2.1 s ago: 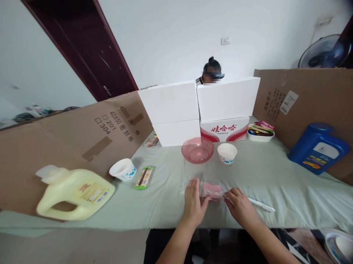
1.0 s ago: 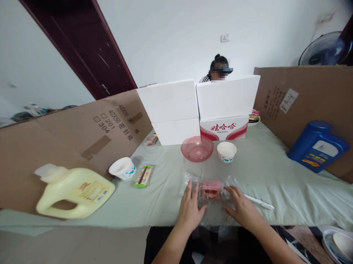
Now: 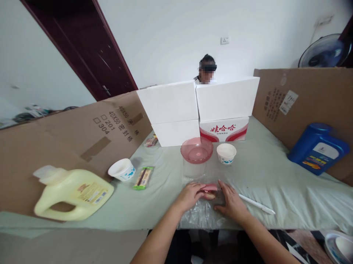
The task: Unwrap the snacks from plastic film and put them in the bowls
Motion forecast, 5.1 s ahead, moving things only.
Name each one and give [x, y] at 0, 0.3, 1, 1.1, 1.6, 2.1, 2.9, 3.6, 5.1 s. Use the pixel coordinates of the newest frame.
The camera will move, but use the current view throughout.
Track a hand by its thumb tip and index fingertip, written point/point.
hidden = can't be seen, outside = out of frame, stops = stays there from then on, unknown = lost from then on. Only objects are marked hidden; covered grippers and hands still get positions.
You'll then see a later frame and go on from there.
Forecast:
pink snack packet: [208, 191] [197, 172] [197, 155] stops
clear plastic film: [203, 205] [201, 201] [202, 198] [201, 197] [208, 214] [212, 203] [212, 204] [215, 205] [214, 200]
left hand: [204, 193]/[208, 186] [193, 168]/[195, 169] [213, 203]/[219, 187] [205, 238]/[214, 209] [180, 222]/[183, 225] [189, 192]/[191, 192] [189, 189]/[188, 189] [211, 233]/[214, 204] [203, 204]/[205, 193]
right hand: [218, 206]/[218, 182] [218, 204]/[217, 185] [216, 205]/[215, 190] [219, 207]/[217, 193] [238, 226]/[233, 226] [235, 206]/[235, 194] [239, 205]/[237, 196] [227, 222]/[227, 199] [222, 206]/[220, 196]

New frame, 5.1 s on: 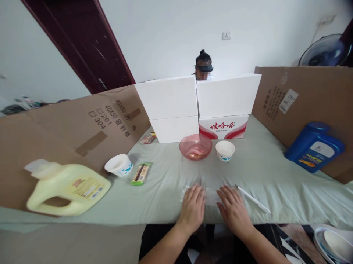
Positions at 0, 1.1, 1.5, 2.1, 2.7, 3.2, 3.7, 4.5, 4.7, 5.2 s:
clear plastic film: [212, 196] [211, 195] [218, 196] [218, 196] [213, 192] [214, 203] [216, 187] hidden hidden hidden
left hand: [201, 200]/[203, 189] [194, 191]/[192, 188] [215, 200]/[217, 195] [215, 208]/[222, 198] [215, 191]/[213, 189] [208, 197]/[210, 199] [204, 193]/[207, 194] [205, 198]/[210, 198] [205, 200]/[211, 198] [160, 175]/[158, 168]
right hand: [220, 202]/[217, 192] [199, 221]/[198, 201] [212, 225]/[206, 212] [225, 193]/[233, 193] [219, 188]/[221, 180] [222, 191]/[219, 194] [218, 183]/[219, 186] [218, 145]/[220, 141] [223, 150]/[222, 149] [223, 202]/[221, 202]

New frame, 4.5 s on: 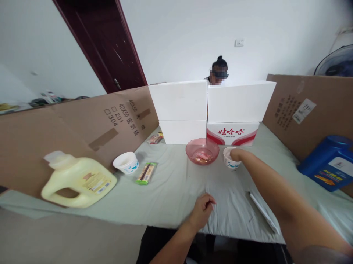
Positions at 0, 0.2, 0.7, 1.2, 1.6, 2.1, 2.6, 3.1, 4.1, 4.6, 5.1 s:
green snack packet: [147, 172] [147, 172] [146, 175] [183, 182] [214, 213] [221, 202] [217, 202] [220, 202] [211, 203] stops
clear plastic film: [147, 172] [147, 172] [146, 175] [183, 182] [214, 216] [221, 202] [218, 202] [221, 202] [206, 200] [211, 203] [212, 215]
slim white craft knife: [262, 212] [262, 212] [262, 212] [262, 212] [262, 212] [262, 208] [232, 202] [255, 205] [265, 207] stops
left hand: [210, 206]/[216, 206] [210, 207]/[217, 206] [165, 176]/[164, 168] [180, 181]/[183, 177] [210, 201]/[213, 201] [217, 220]/[223, 208] [218, 220]/[223, 208] [218, 219]/[222, 206] [187, 195]/[183, 192] [205, 208]/[208, 195] [200, 226]/[203, 227]
right hand: [226, 151]/[228, 147] [231, 156]/[230, 155] [229, 212]/[226, 212] [228, 210]/[225, 207] [223, 208]/[222, 198] [251, 202]/[252, 196] [228, 201]/[220, 198] [257, 205]/[243, 200] [234, 201]/[232, 201] [229, 206]/[227, 195] [231, 227]/[229, 228]

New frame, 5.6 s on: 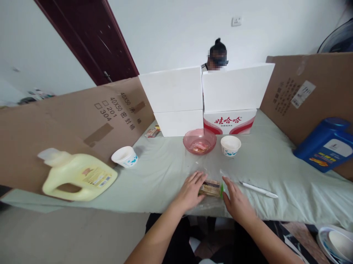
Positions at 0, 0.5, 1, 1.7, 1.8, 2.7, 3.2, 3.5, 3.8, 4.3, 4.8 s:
green snack packet: [209, 188] [211, 189] [208, 179] [201, 142] stops
clear plastic film: [208, 198] [210, 198] [204, 197] [205, 189] [207, 190] [210, 188] [212, 186] [212, 186] [211, 187] stops
left hand: [203, 195]/[207, 175] [209, 197]/[211, 179] [205, 185]/[209, 169] [210, 160]/[210, 157] [210, 191]/[210, 183] [186, 191]/[187, 190] [188, 181]/[186, 171] [190, 180]/[189, 172] [215, 195]/[216, 185] [215, 200]/[215, 180] [191, 197]/[192, 186]
right hand: [225, 191]/[224, 176] [222, 193]/[218, 182] [217, 204]/[221, 178] [217, 203]/[218, 181] [217, 204]/[219, 182] [237, 194]/[237, 201] [236, 191]/[238, 179] [237, 191]/[237, 182] [238, 193]/[235, 186] [215, 190]/[213, 177] [223, 201]/[221, 184]

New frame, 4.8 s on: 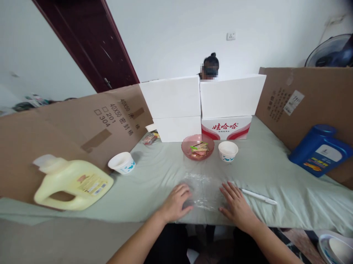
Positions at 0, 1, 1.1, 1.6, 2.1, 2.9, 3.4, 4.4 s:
clear plastic film: [207, 194] [214, 184] [215, 186] [215, 185] [206, 184] [200, 179] [199, 180] [203, 189]
left hand: [189, 204]/[191, 193] [195, 175]/[195, 173] [200, 178]/[200, 176] [215, 198]/[217, 187] [216, 205]/[215, 187] [201, 186]/[203, 182] [202, 189]/[203, 181] [198, 189]/[201, 184]
right hand: [222, 208]/[220, 190] [237, 188]/[235, 187] [237, 187]/[234, 184] [237, 184]/[235, 185] [206, 180]/[207, 181] [206, 185]/[201, 173] [205, 186]/[205, 180] [213, 200]/[201, 189]

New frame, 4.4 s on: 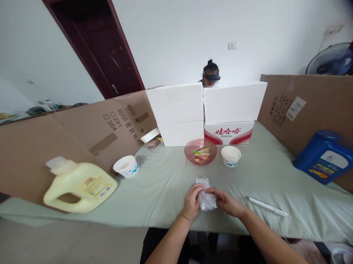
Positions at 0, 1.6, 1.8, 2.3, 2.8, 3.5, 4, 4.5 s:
clear plastic film: [206, 194] [232, 158] [229, 154] hidden hidden hidden hidden hidden
white paper bowl with blue print: [231, 156] [231, 156] [231, 156] [231, 155] [232, 155] [255, 144] hidden hidden
left hand: [201, 194]/[204, 189] [198, 186]/[197, 185] [199, 187]/[198, 187] [199, 187]/[199, 187] [199, 186]/[199, 187] [200, 187]/[200, 189] [202, 189]/[202, 191] [134, 165]/[134, 165]
right hand: [217, 205]/[204, 194] [229, 157]/[227, 157] [228, 154]/[229, 152] [227, 163]/[229, 158] [225, 162]/[225, 157] [255, 150]/[253, 151] unknown

